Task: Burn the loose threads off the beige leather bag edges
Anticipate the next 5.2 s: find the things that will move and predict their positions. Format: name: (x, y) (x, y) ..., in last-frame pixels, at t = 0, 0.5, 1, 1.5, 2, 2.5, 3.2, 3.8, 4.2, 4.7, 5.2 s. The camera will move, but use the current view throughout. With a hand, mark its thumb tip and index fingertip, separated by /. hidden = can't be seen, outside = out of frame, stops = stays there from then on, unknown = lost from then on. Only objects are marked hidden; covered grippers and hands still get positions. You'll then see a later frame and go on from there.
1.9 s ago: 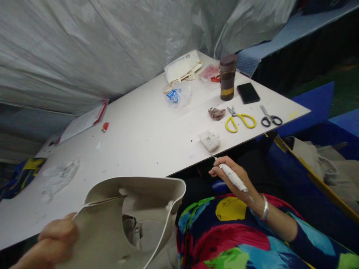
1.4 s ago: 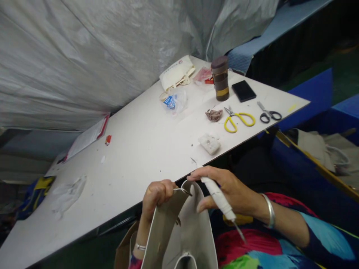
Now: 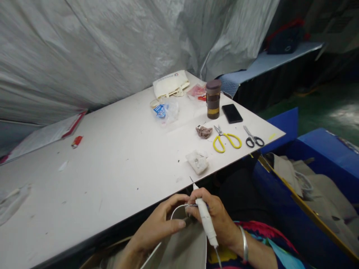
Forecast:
white thread-burning pen: (206, 220) (222, 202) (233, 165) (225, 159) (216, 159) (227, 168) (229, 170) (226, 160) (226, 158) (213, 157) (224, 164)
beige leather bag: (182, 243) (178, 226) (157, 223) (196, 216) (195, 218) (199, 224) (206, 226) (203, 224) (194, 223) (191, 223) (191, 225)
left hand: (188, 222)/(193, 200) (171, 202)/(172, 206) (163, 180)/(163, 187) (202, 186)/(202, 190) (202, 187)/(200, 191) (206, 191)/(204, 194) (212, 193)/(210, 198) (208, 193)/(205, 197) (201, 186)/(198, 191) (198, 185)/(195, 191) (198, 186)/(195, 191)
right hand: (189, 210)/(192, 207) (202, 189)/(200, 185) (216, 161)/(217, 162) (210, 159)/(210, 159) (203, 161)/(205, 161) (213, 169)/(213, 175) (215, 177)/(216, 183) (215, 161)/(215, 169) (212, 156)/(212, 161) (201, 159)/(203, 161) (210, 165)/(210, 171)

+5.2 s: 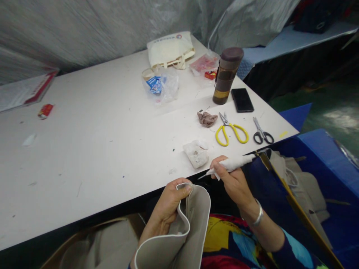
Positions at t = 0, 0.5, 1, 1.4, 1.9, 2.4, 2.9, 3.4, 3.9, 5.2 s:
white thread-burning pen: (231, 164) (225, 173) (228, 191) (247, 212) (222, 210) (218, 209) (220, 208) (222, 211) stops
beige leather bag: (183, 232) (185, 234) (183, 234) (185, 241) (187, 256) (189, 261) (192, 261) stops
left hand: (195, 187)/(190, 188) (197, 187)/(193, 189) (197, 187)/(192, 188) (198, 189)/(191, 191) (200, 198)/(194, 197) (203, 207)/(194, 201) (205, 206)/(193, 201) (206, 206)/(196, 202) (205, 202)/(197, 202) (199, 202)/(196, 201)
right hand: (215, 164)/(212, 171) (207, 174)/(206, 179) (205, 191)/(204, 190) (220, 200)/(212, 189) (203, 203)/(205, 194) (199, 209)/(203, 194) (203, 206)/(206, 194) (207, 208)/(209, 198) stops

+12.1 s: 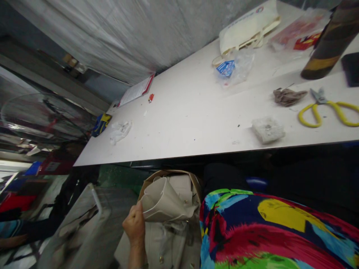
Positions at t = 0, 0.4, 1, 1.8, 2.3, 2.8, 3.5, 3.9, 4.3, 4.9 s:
white thread-burning pen: hidden (323, 192) (266, 174) (294, 176) (291, 173) (279, 166) (344, 137) (327, 125) (315, 125) (336, 125)
beige leather bag: (164, 202) (167, 215) (238, 191) (259, 189) (253, 179) (255, 169) (258, 161) (260, 160) (261, 161) (262, 168)
left hand: (141, 205)/(144, 211) (134, 203)/(130, 219) (211, 162)/(199, 172) (222, 155)/(228, 163) (260, 141)/(269, 152) (261, 166)/(266, 159) (257, 146)/(250, 153) (257, 145)/(251, 151) (258, 146)/(252, 152) (262, 148)/(256, 153)

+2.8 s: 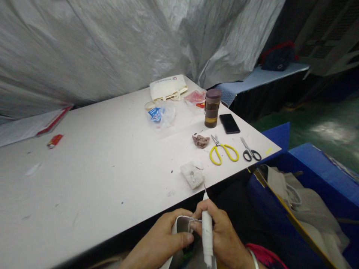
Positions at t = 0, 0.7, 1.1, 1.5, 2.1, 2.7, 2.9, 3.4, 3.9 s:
white thread-burning pen: (207, 230) (234, 186) (225, 175) (219, 176) (228, 176) (218, 184) (216, 183) (217, 183) (223, 172)
beige leather bag: (188, 247) (191, 227) (193, 223) (194, 226) (195, 236) (200, 239) (200, 239) (202, 237) (195, 233)
left hand: (192, 240)/(197, 220) (187, 206)/(185, 213) (188, 203)/(185, 209) (189, 204)/(186, 210) (193, 206)/(190, 211) (198, 209)/(195, 214) (198, 210)/(196, 215) (200, 213)/(197, 216) (189, 202)/(186, 206)
right hand: (189, 225)/(197, 223) (214, 180)/(212, 177) (207, 174)/(209, 174) (201, 176)/(203, 175) (209, 176)/(210, 179) (203, 186)/(205, 195) (202, 186)/(204, 196) (202, 186)/(206, 197) (206, 170)/(208, 175)

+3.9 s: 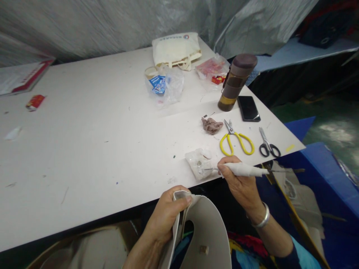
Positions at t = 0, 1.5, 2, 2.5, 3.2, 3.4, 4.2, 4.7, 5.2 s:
white thread-burning pen: (242, 170) (230, 184) (222, 182) (252, 227) (221, 238) (226, 252) outside (224, 255) (212, 248)
beige leather bag: (199, 233) (199, 238) (200, 238) (200, 246) outside outside outside outside outside
left hand: (195, 198)/(189, 199) (192, 201)/(189, 199) (191, 196)/(188, 197) (191, 202)/(186, 201) (198, 222)/(188, 218) (204, 239)/(192, 229) outside/(200, 250) outside outside
right hand: (220, 165)/(220, 169) (208, 184)/(208, 190) (204, 184)/(203, 188) (221, 214)/(210, 198) (193, 245)/(198, 222) (196, 261)/(201, 234) outside/(210, 266) (206, 246)/(207, 245) (197, 240)/(197, 237)

